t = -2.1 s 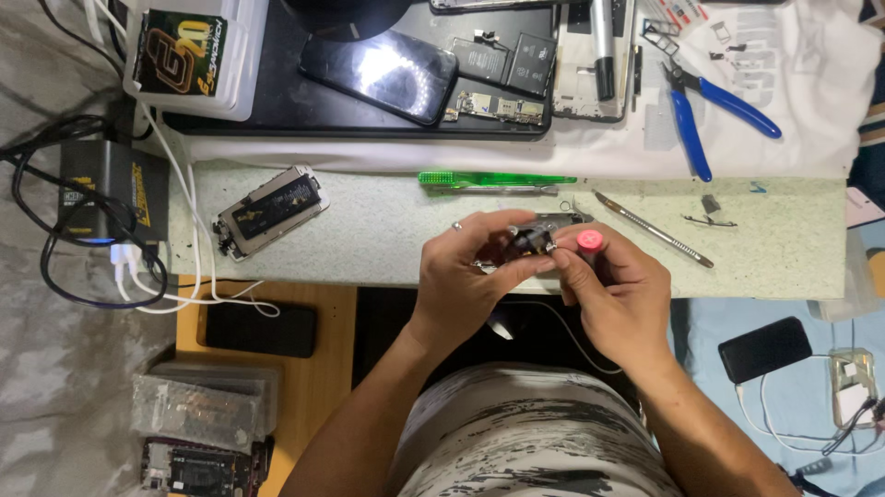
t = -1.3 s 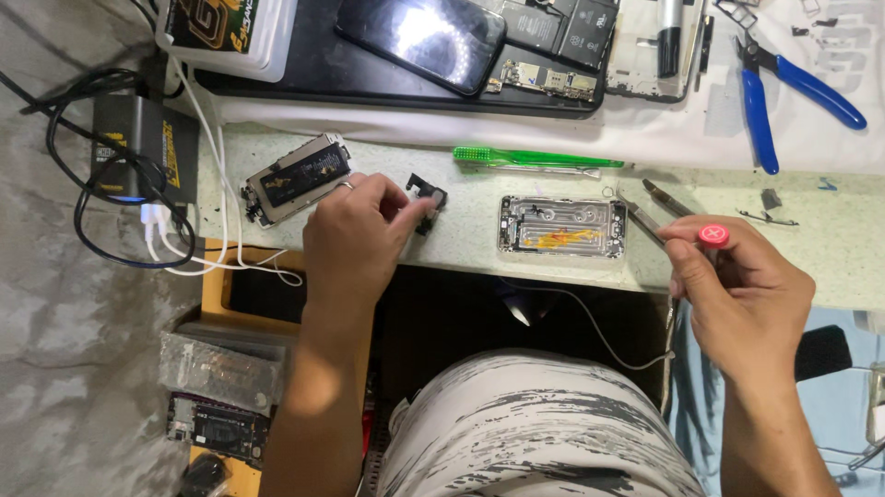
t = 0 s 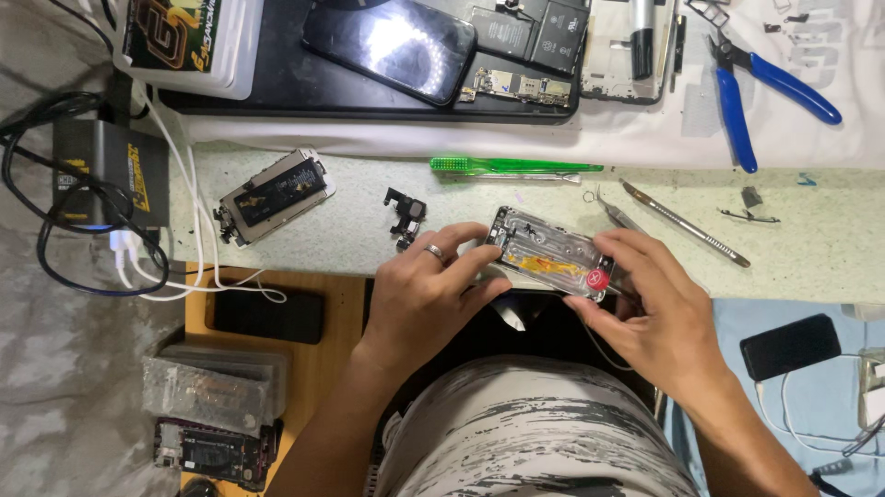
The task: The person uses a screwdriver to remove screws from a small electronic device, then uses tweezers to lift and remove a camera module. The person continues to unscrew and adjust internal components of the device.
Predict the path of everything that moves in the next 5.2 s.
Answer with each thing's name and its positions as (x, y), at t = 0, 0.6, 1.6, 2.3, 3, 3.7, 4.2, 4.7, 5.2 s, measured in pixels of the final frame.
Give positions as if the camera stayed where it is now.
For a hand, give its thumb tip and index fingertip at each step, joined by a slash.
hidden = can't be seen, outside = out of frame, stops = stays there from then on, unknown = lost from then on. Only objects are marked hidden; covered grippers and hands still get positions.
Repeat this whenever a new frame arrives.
silver phone housing with yellow tape: (550, 254) (563, 251) (574, 238) (570, 239) (591, 226) (586, 207) (575, 190) (563, 190) (539, 206)
precision screwdriver with red cap: (611, 286) (626, 280) (618, 283) (612, 260) (635, 252) (705, 261) (630, 235) (607, 218) (566, 222)
left hand: (508, 283)/(493, 251) (526, 281)/(507, 221) (528, 226)/(525, 211) (526, 219)/(518, 165) (527, 228)/(534, 198) (528, 234)/(535, 216) (527, 234)/(537, 208) stops
right hand: (576, 302)/(598, 237) (588, 302)/(604, 247) (608, 275)/(615, 247) (566, 291)/(598, 231) (611, 265)/(636, 227) (676, 255)/(680, 245) (608, 235)/(650, 197) (589, 228)/(616, 184) (564, 227)/(587, 213)

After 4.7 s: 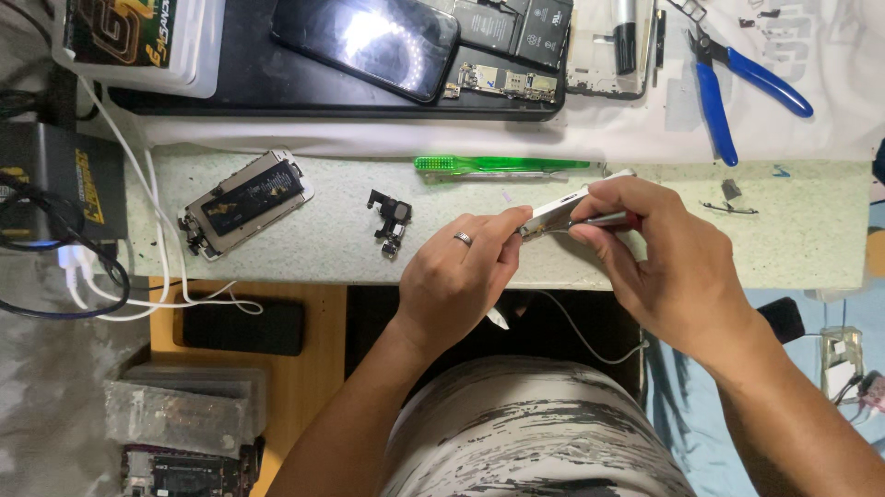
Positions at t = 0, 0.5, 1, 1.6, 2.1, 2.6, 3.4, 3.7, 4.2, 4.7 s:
silver phone housing with yellow tape: (571, 207) (548, 217) (541, 221) (544, 220) (543, 223) (544, 224) (546, 220) (550, 216) (566, 218) (568, 219)
precision screwdriver with red cap: (597, 222) (557, 227) hidden hidden (564, 230) (565, 229) (568, 227) (574, 223) (817, 211) (873, 111)
left hand: (513, 238)/(522, 207) (514, 237)/(522, 209) (514, 237)/(522, 209) (512, 237)/(520, 209) (519, 250)/(525, 211) (513, 249)/(520, 204) (506, 252)/(518, 207) (507, 252)/(519, 204) (510, 259)/(521, 209) (516, 261)/(525, 212)
right hand: (578, 232)/(606, 188) (555, 233)/(577, 218) (557, 240)/(570, 220) (560, 236)/(577, 213) (563, 241)/(570, 215) (568, 242)/(560, 211) (563, 241)/(567, 210) (565, 247)/(575, 211) (798, 207)/(835, 210) (877, 121)/outside

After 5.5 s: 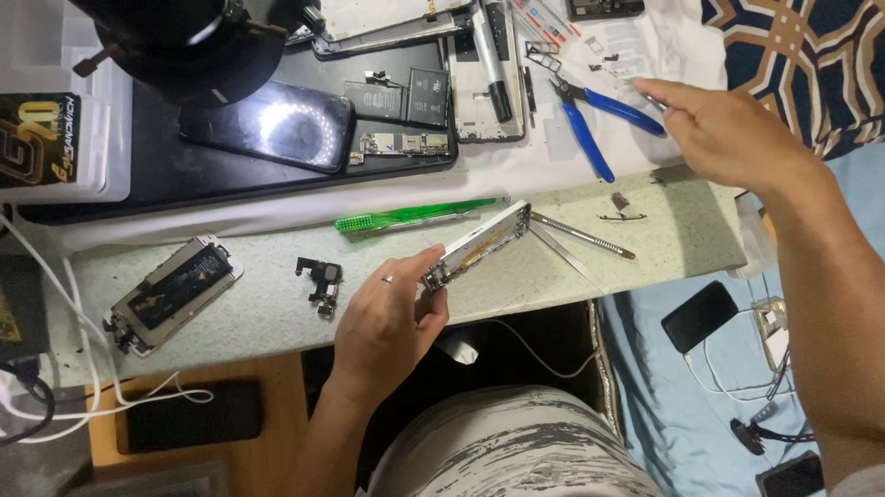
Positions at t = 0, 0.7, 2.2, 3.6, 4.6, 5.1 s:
silver phone housing with yellow tape: (476, 247) (480, 240) (445, 266) stops
precision screwdriver with red cap: (661, 105) (624, 214) (458, 270) (466, 255) stops
right hand: (681, 120)/(653, 95) (615, 226)/(593, 225) (467, 274)/(451, 257) (467, 275)/(480, 246) (458, 275)/(467, 243) (463, 272)/(466, 239)

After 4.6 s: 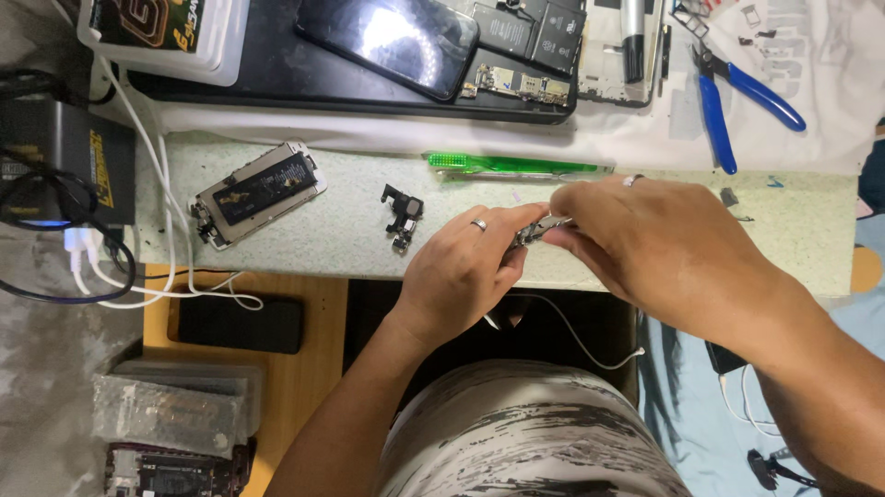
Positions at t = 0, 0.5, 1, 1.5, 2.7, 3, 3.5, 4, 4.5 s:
silver phone housing with yellow tape: (539, 226) (539, 225) (538, 226) (595, 196) (587, 213) stops
precision screwdriver with red cap: (564, 222) (566, 221) (561, 226) hidden (674, 240) (763, 211) (819, 114) (793, 112) (837, 117)
right hand: (553, 240)/(570, 209) (559, 239)/(571, 204) (560, 244)/(570, 210) (564, 243)/(564, 229) (678, 246)/(688, 228) (780, 220)/(794, 224) (814, 125)/(810, 98) (817, 125)/(788, 89) (831, 132)/(831, 105)

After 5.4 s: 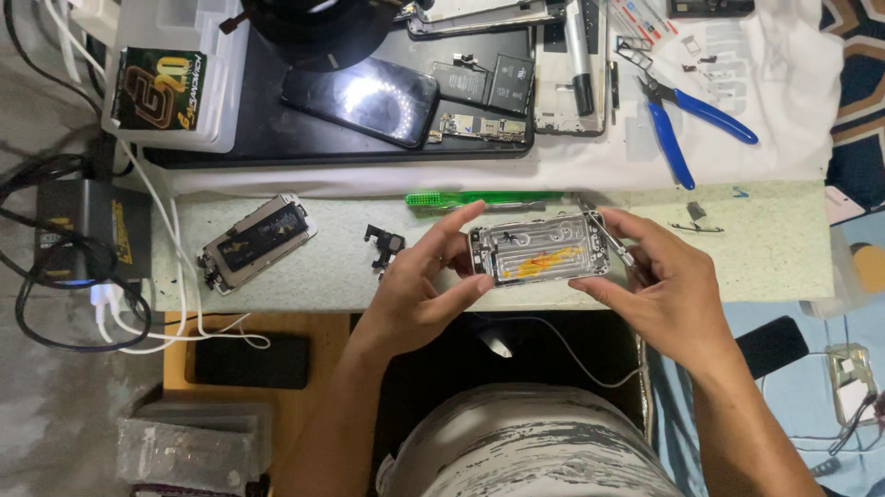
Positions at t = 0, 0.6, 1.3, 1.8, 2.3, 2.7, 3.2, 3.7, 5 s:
silver phone housing with yellow tape: (539, 250) (537, 256) (537, 259) (540, 261) (550, 266) (553, 271) (544, 257) (528, 263) (542, 291)
precision screwdriver with red cap: (618, 248) (622, 254) (622, 260) (615, 250) (625, 255) (625, 259) (620, 257) (585, 315) (613, 282)
left hand: (491, 287)/(482, 207) (501, 301)/(483, 217) (498, 300)/(487, 228) (507, 313)/(498, 233) (506, 294)/(503, 259) (509, 296)/(502, 269) (509, 291)/(491, 214) (489, 269)/(478, 207) (516, 271)/(522, 257)
right hand: (581, 283)/(602, 211) (577, 290)/(593, 225) (580, 294)/(595, 233) (581, 294)/(600, 221) (594, 272)/(615, 231) (596, 272)/(611, 236) (598, 286)/(608, 233) (566, 342)/(566, 288) (579, 298)/(596, 250)

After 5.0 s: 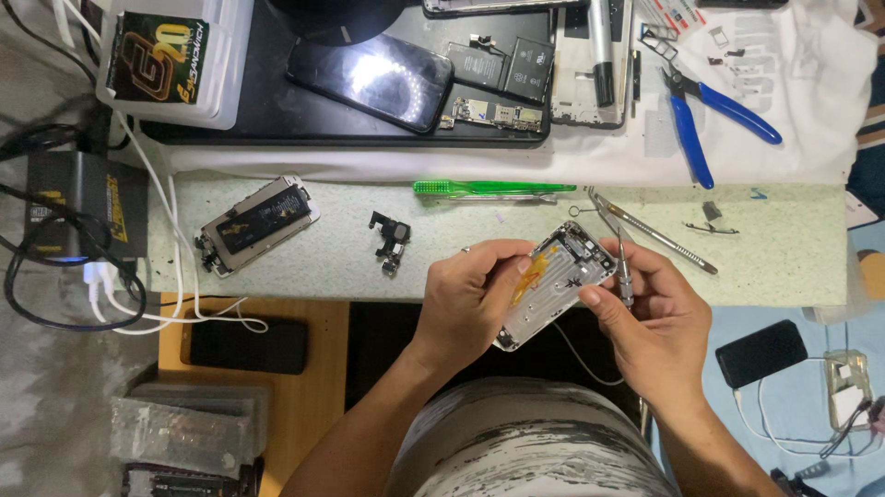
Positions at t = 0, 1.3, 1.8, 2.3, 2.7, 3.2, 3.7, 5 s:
silver phone housing with yellow tape: (549, 284) (547, 277) (542, 278) (538, 282) (537, 272) (532, 258) (537, 261) (546, 289)
precision screwdriver with red cap: (624, 277) (625, 282) (622, 272) (617, 260) hidden hidden hidden (673, 237)
left hand: (524, 262)/(531, 248) (516, 262)/(533, 242) (509, 261)/(527, 241) (512, 261)/(530, 242) (512, 254)/(526, 230) (508, 253)/(516, 214) (508, 250)/(525, 221) (514, 266)/(536, 258)
right hand: (587, 293)/(607, 243) (587, 292)/(619, 261) (581, 285)/(607, 249) (578, 278)/(601, 241) (626, 318)/(636, 313) (587, 359)/(596, 346) (575, 372)/(586, 352) (660, 240)/(711, 207)

